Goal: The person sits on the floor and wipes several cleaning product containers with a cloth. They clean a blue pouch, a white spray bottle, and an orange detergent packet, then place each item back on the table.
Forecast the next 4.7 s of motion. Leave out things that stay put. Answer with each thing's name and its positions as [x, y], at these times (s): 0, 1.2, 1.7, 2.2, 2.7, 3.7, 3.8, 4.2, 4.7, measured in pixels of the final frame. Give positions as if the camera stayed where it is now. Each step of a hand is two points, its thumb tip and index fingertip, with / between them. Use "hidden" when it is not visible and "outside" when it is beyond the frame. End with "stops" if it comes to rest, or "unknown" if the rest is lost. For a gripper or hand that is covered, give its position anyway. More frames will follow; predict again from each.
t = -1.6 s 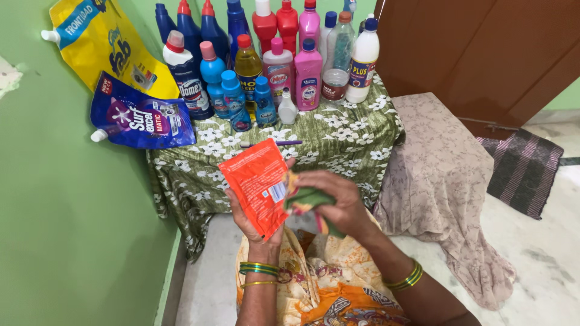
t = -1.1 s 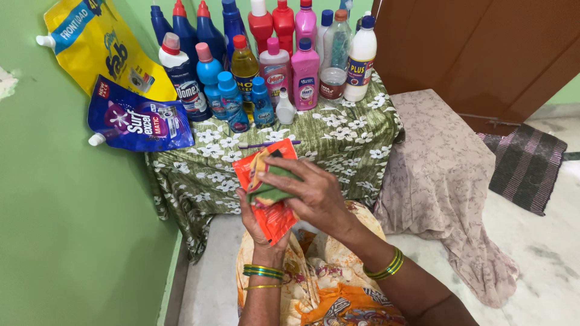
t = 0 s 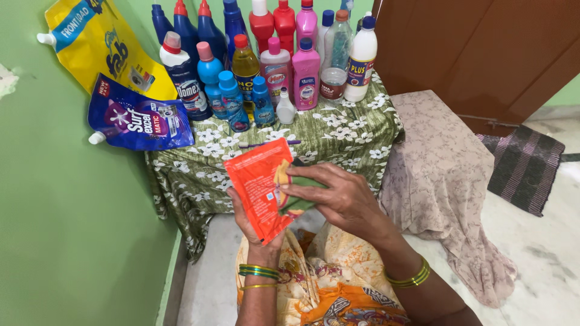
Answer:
orange Tide detergent packet: [265, 187] [256, 180] [257, 179] [270, 182] [272, 188] [261, 179] [259, 181] [254, 180] [250, 182]
green multicolored cloth: [296, 190] [293, 203] [284, 222] [278, 198] [278, 177] [269, 218] [270, 221] [279, 225] [307, 196]
left hand: [226, 190]/[258, 160] [214, 186]/[249, 147] [212, 184]/[251, 146] [229, 186]/[267, 159] [233, 187]/[265, 160] [214, 187]/[253, 145] [214, 187]/[253, 145] [205, 186]/[250, 145] [204, 190]/[243, 147]
right hand: [315, 198]/[286, 189] [309, 210]/[281, 201] [302, 231]/[271, 224] [294, 210]/[266, 201] [283, 192]/[264, 180] [282, 225]/[257, 220] [282, 229]/[257, 223] [293, 234]/[267, 229] [322, 200]/[295, 195]

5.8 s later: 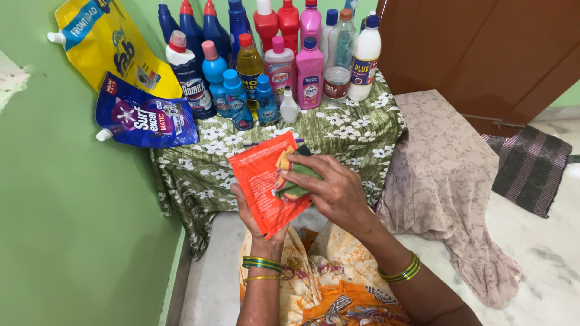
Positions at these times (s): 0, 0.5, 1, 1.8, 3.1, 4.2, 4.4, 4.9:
orange Tide detergent packet: [270, 183] [264, 179] [282, 179] [297, 172] [271, 169] [229, 167] [225, 165] [240, 156]
green multicolored cloth: [295, 176] [305, 194] [305, 192] [342, 179] [309, 168] [286, 200] [295, 193] [291, 152]
left hand: [230, 185]/[260, 157] [240, 186]/[263, 151] [268, 176]/[263, 144] [289, 169]/[283, 158] [263, 166]/[259, 156] [221, 164]/[212, 158] [216, 162]/[208, 156] [232, 151]/[224, 142]
right hand: [311, 188]/[282, 171] [301, 197]/[290, 176] [286, 191]/[287, 156] [325, 160]/[327, 134] [307, 144]/[296, 128] [276, 188]/[274, 163] [283, 181]/[283, 156] [282, 138]/[281, 109]

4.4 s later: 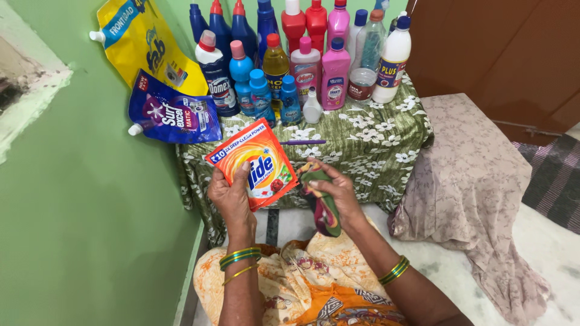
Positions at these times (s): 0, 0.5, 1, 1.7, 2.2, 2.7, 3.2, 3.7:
orange Tide detergent packet: [254, 166] [269, 157] [268, 156] [265, 158] [268, 161] [258, 160] [256, 158] [264, 157]
green multicolored cloth: [321, 197] [320, 155] [313, 176] [326, 174] [309, 167] [310, 194] [323, 166] [304, 160]
left hand: [245, 163]/[237, 156] [261, 152]/[253, 142] [259, 151]/[252, 140] [255, 154]/[248, 144] [259, 156]/[250, 144] [249, 155]/[241, 145] [246, 155]/[240, 146] [243, 155]/[246, 141]
right hand: [310, 184]/[310, 158] [312, 140]/[311, 112] [301, 163]/[302, 135] [319, 157]/[319, 132] [293, 152]/[295, 122] [297, 185]/[298, 158] [311, 157]/[317, 124] [273, 174]/[254, 146]

